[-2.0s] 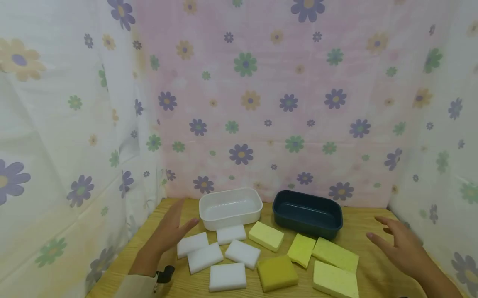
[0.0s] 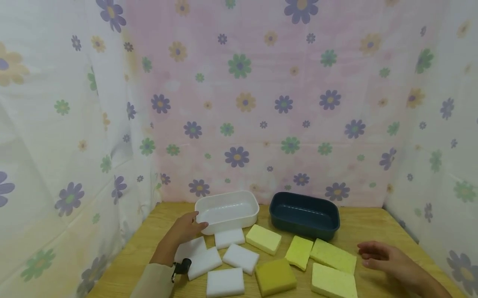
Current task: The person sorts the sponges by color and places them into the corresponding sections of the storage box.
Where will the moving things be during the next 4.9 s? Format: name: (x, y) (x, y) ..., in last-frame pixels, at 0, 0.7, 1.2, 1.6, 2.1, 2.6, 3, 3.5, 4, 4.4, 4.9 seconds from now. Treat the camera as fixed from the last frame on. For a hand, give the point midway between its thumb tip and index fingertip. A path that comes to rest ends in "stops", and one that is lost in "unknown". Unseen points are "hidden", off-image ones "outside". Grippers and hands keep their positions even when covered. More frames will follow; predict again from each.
thin pale yellow sponge: (333, 257) (333, 257) (333, 257) (334, 256) (333, 255) (332, 247) (325, 241) (318, 225) (306, 216) (291, 211) (271, 204)
right hand: (357, 250) (354, 251) (347, 256) (347, 258) (346, 253) (344, 241) (338, 233) (330, 223) (319, 215) (303, 210) (282, 202)

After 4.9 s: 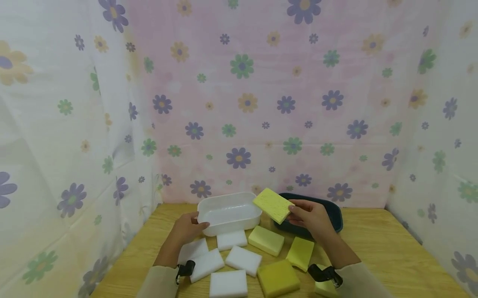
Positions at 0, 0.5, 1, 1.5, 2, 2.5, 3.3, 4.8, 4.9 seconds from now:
thin pale yellow sponge: (273, 205) (260, 203) (248, 202) (241, 207) (242, 212) (238, 213) (233, 213) stops
right hand: (285, 203) (269, 202) (256, 201) (248, 205) (248, 205) (244, 212) (244, 212) (284, 245) (287, 247)

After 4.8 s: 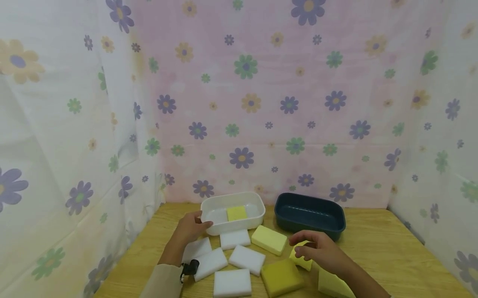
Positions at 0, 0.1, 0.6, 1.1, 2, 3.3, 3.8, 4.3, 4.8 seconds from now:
thick dark yellow sponge: (282, 277) (282, 277) (282, 277) (282, 277) (282, 278) (282, 270) (280, 255) (274, 223) (267, 206)
right hand: (288, 244) (290, 247) (292, 258) (293, 267) (290, 271) (288, 264) (287, 255) (281, 228) (272, 210)

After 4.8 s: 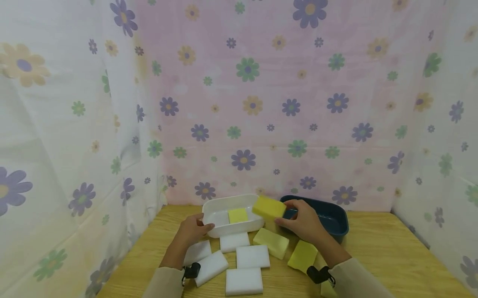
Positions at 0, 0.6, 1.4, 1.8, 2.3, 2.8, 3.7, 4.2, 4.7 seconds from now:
thick dark yellow sponge: (269, 209) (256, 206) (244, 207) (240, 206) (237, 205) (238, 205) (236, 215) stops
right hand: (273, 213) (259, 208) (249, 207) (243, 208) (241, 209) (242, 209) (240, 209) (242, 212) (263, 217)

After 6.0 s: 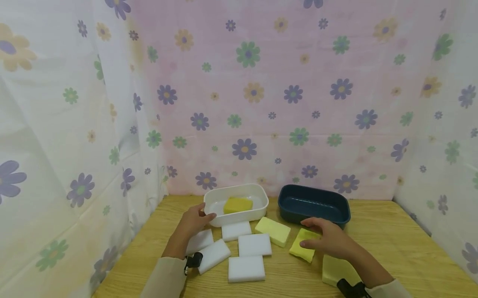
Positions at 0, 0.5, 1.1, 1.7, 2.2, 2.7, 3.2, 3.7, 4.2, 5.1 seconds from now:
thin bright yellow sponge: (302, 247) (302, 244) (304, 246) (305, 246) (303, 244) (303, 242) (305, 237) (305, 232) (303, 229) (281, 208)
right hand: (295, 232) (299, 240) (302, 242) (303, 237) (302, 234) (300, 229) (302, 225) (303, 219) (302, 214) (284, 193)

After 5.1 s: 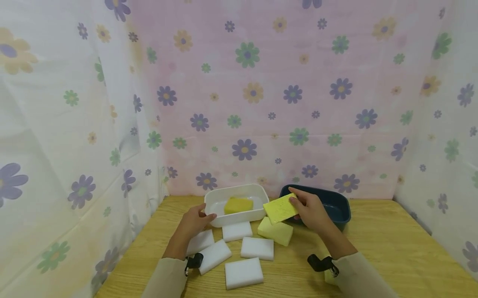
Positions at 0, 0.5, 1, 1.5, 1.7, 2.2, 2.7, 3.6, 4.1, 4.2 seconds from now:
thin bright yellow sponge: (282, 208) (274, 203) (260, 193) (249, 188) (247, 190) (248, 196) (242, 200) stops
right hand: (284, 193) (277, 189) (266, 186) (255, 189) (253, 190) (253, 195) (245, 209) (246, 208) (253, 218) (255, 220)

